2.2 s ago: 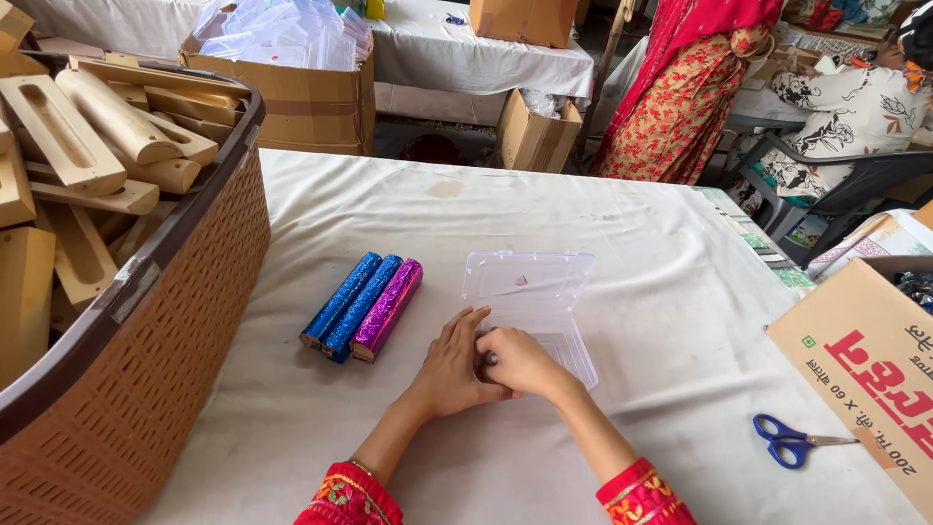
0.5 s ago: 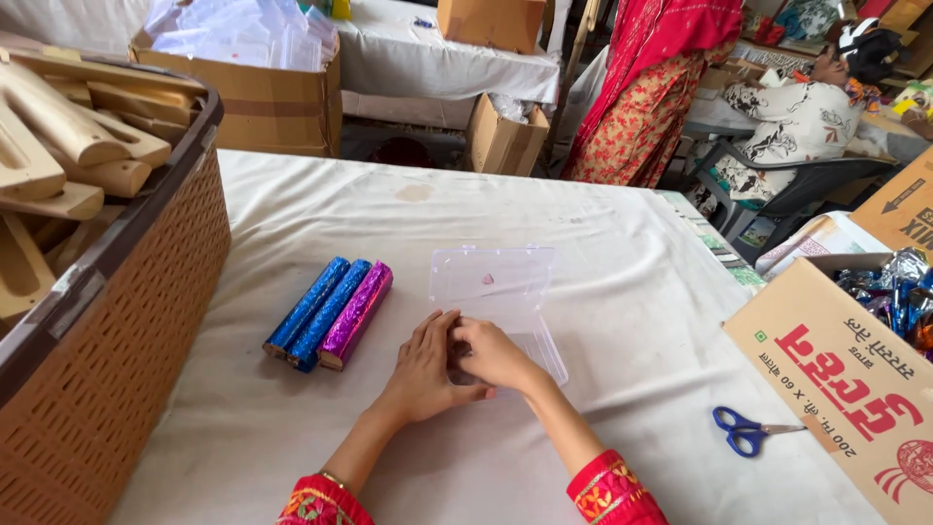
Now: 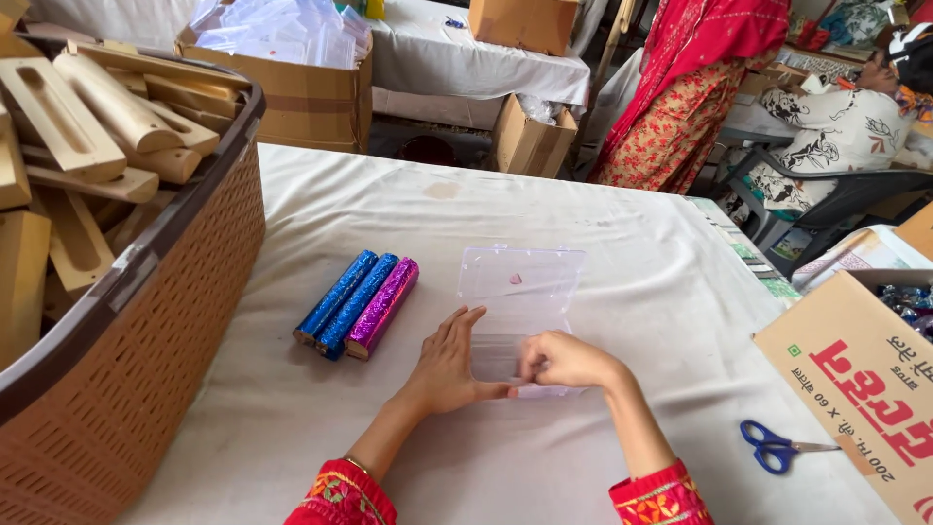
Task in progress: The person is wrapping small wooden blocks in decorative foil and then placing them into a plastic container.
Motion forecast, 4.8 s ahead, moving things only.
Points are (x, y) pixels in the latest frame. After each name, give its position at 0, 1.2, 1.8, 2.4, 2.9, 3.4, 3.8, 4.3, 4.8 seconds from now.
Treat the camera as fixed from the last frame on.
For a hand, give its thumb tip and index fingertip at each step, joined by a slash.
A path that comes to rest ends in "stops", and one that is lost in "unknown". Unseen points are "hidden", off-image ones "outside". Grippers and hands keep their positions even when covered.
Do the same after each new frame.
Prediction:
pale pink wiping cloth: (522, 382) (570, 326) (749, 337) (783, 368) stops
magenta foil-wrapped block: (382, 308) (382, 308) (382, 308) (382, 308) (382, 308) (382, 308) (390, 296) (406, 315) (417, 321)
left hand: (513, 398)/(478, 311) (511, 397)/(477, 309) (511, 394)/(474, 309) (511, 394)/(475, 309) (509, 395)/(475, 309) (464, 327)/(450, 299) (398, 310)/(378, 296) (406, 338)/(380, 297) (418, 343)/(399, 320)
right hand: (536, 383)/(522, 381) (569, 323)/(561, 312) (746, 341)/(753, 330) (591, 318)/(603, 286) (522, 352)/(516, 303) (511, 393)/(517, 312) (507, 391)/(515, 312) stops

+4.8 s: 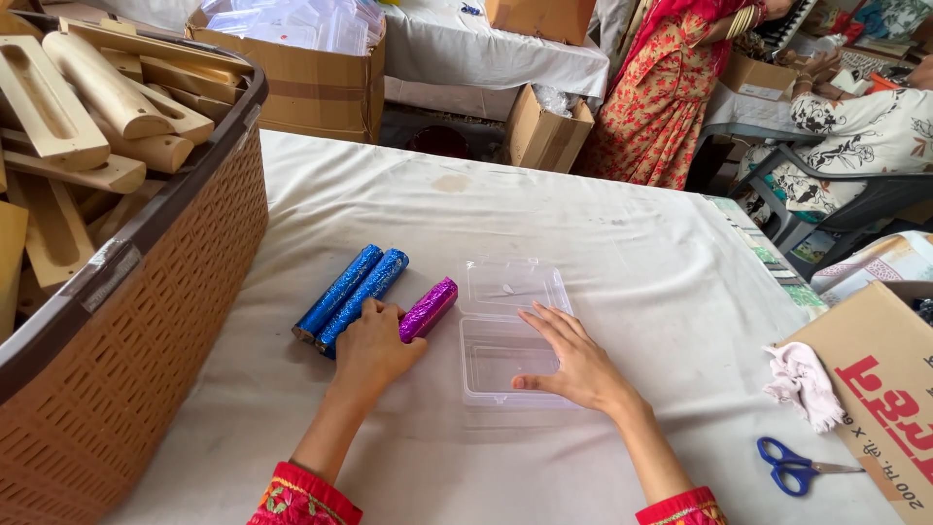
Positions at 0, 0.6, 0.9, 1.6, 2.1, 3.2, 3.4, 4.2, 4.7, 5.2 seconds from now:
magenta foil-wrapped block: (417, 319) (420, 316) (419, 318) (417, 295) (532, 336) (534, 388) (535, 387) (527, 388) stops
left hand: (417, 342)/(399, 317) (425, 339)/(398, 301) (423, 338)/(395, 298) (424, 314)/(387, 276) (519, 357)/(493, 303) (534, 415)/(521, 352) (532, 415)/(524, 352) (503, 346)/(495, 314) (381, 314)/(362, 302) (370, 325)/(352, 295)
right hand: (511, 390)/(522, 313) (511, 385)/(522, 313) (511, 385)/(521, 314) (515, 363)/(523, 310) (616, 313)/(570, 275) (584, 314)/(548, 289) (570, 319)/(545, 292) (546, 332)/(536, 298) stops

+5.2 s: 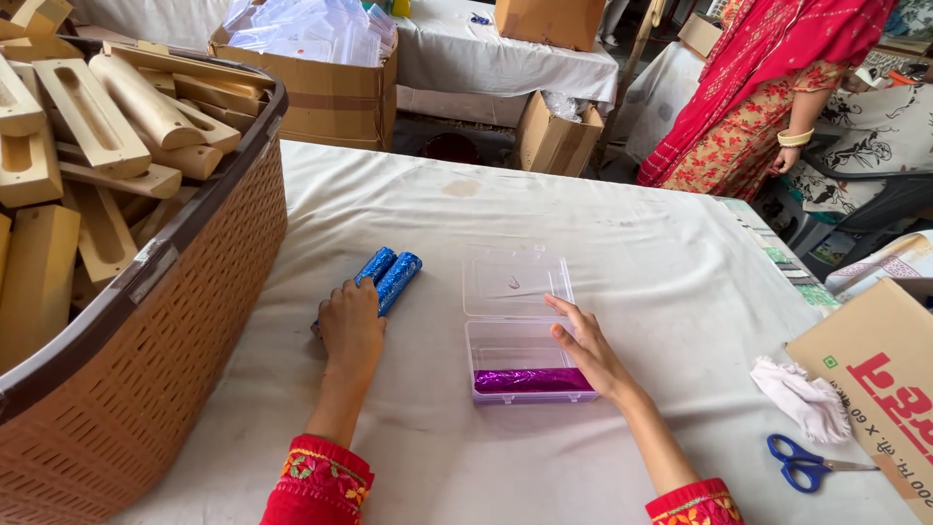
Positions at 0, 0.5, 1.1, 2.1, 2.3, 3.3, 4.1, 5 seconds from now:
blue foil-wrapped block: (389, 287) (416, 302) (427, 301) (542, 323) (552, 331) (551, 326) (547, 342) (539, 342)
left hand: (383, 321)/(366, 292) (404, 332)/(387, 290) (420, 335)/(401, 303) (504, 325)/(477, 304) (520, 341)/(498, 309) (530, 332)/(520, 325) (525, 337)/(521, 336) (522, 338)/(521, 333)
right hand: (555, 329)/(548, 297) (554, 329)/(547, 299) (552, 331)/(545, 301) (533, 334)/(561, 283) (555, 316)/(575, 279) (558, 325)/(572, 280) (548, 340)/(546, 324) (545, 356)/(541, 333)

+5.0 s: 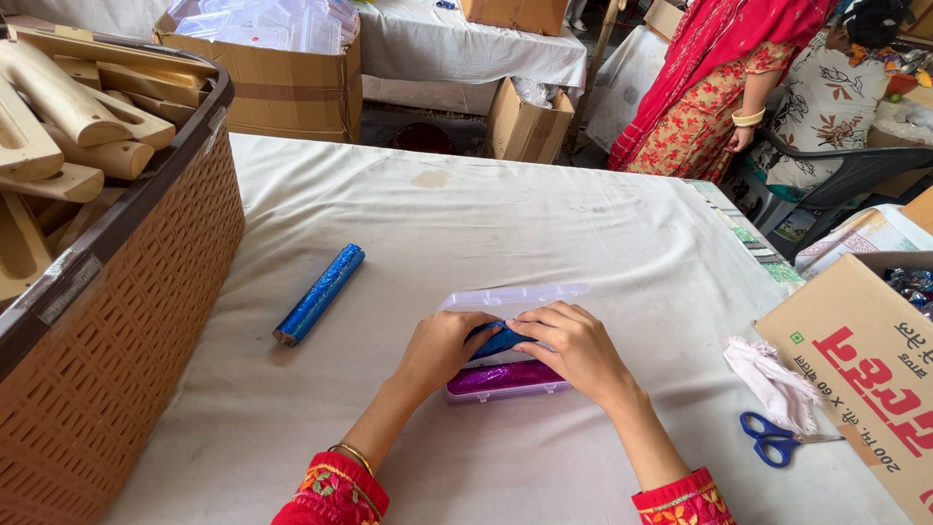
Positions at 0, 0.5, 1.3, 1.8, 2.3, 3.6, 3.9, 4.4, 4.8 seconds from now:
left hand: (494, 331)/(493, 326) (498, 353)/(492, 320) (491, 343)/(488, 321) (489, 339)/(483, 328) (490, 339)/(480, 328) (480, 342)/(461, 335) (454, 297)/(433, 314) (327, 316)/(289, 274) (341, 300)/(295, 270)

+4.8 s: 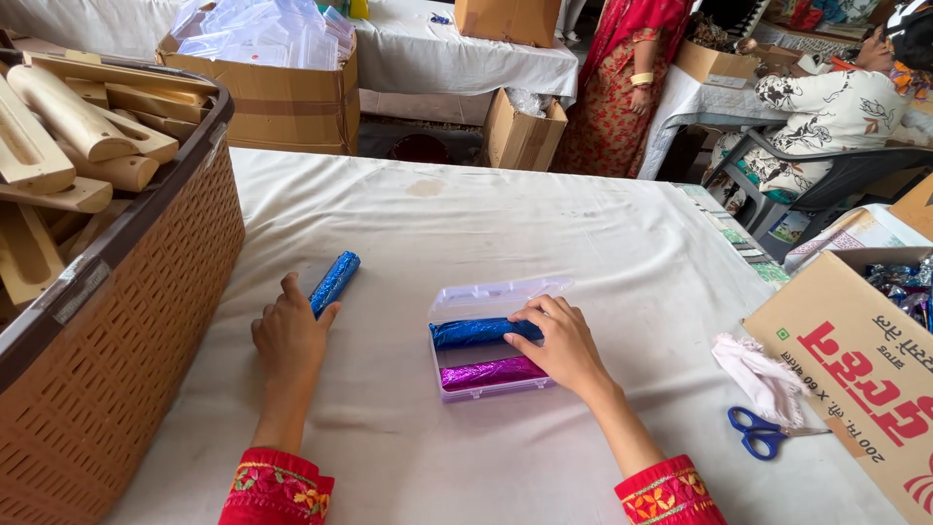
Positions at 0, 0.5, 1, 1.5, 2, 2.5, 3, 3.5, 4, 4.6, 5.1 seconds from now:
blue foil-wrapped block: (327, 293) (330, 292) (442, 334) (501, 334) (497, 347) (500, 351) (488, 354) (478, 347) (483, 331) stops
left hand: (337, 309)/(291, 280) (335, 303)/(297, 274) (409, 344)/(423, 311) (493, 361)/(490, 334) (486, 360)/(484, 335) (480, 354)/(481, 348) (467, 358)/(471, 350) (452, 391)/(448, 353) (434, 345)/(427, 332) (432, 327)/(425, 320) (429, 325)/(429, 318)
right hand: (508, 339)/(513, 324) (507, 339)/(512, 323) (510, 342)/(513, 324) (557, 319)/(536, 307) (530, 332)/(525, 324) (533, 341)/(534, 338) (535, 339)/(537, 332) (552, 367)/(540, 342) (566, 325)/(564, 319) (539, 313)/(536, 312) (538, 319)/(533, 303)

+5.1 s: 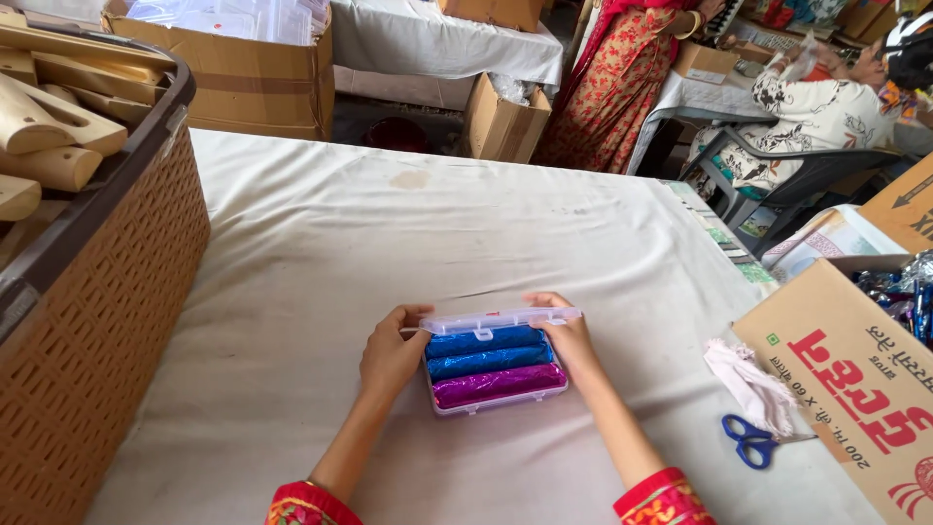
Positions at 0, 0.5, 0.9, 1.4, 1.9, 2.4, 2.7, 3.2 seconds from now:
clear plastic hinged container: (494, 360) (496, 360) (492, 359) (486, 345) (491, 344) (487, 341) (481, 340) (478, 340)
left hand: (421, 327)/(420, 319) (412, 308)/(428, 312) (436, 347)/(426, 309) (430, 323)/(443, 312) (488, 392)/(481, 326) (486, 390)/(490, 326) (475, 388)/(490, 330) (492, 403)/(491, 333)
right hand: (533, 320)/(528, 303) (557, 304)/(529, 306) (537, 327)/(527, 308) (531, 316)/(509, 305) (517, 325)/(511, 305) (505, 360)/(503, 301) (496, 396)/(496, 305) (498, 391)/(495, 307)

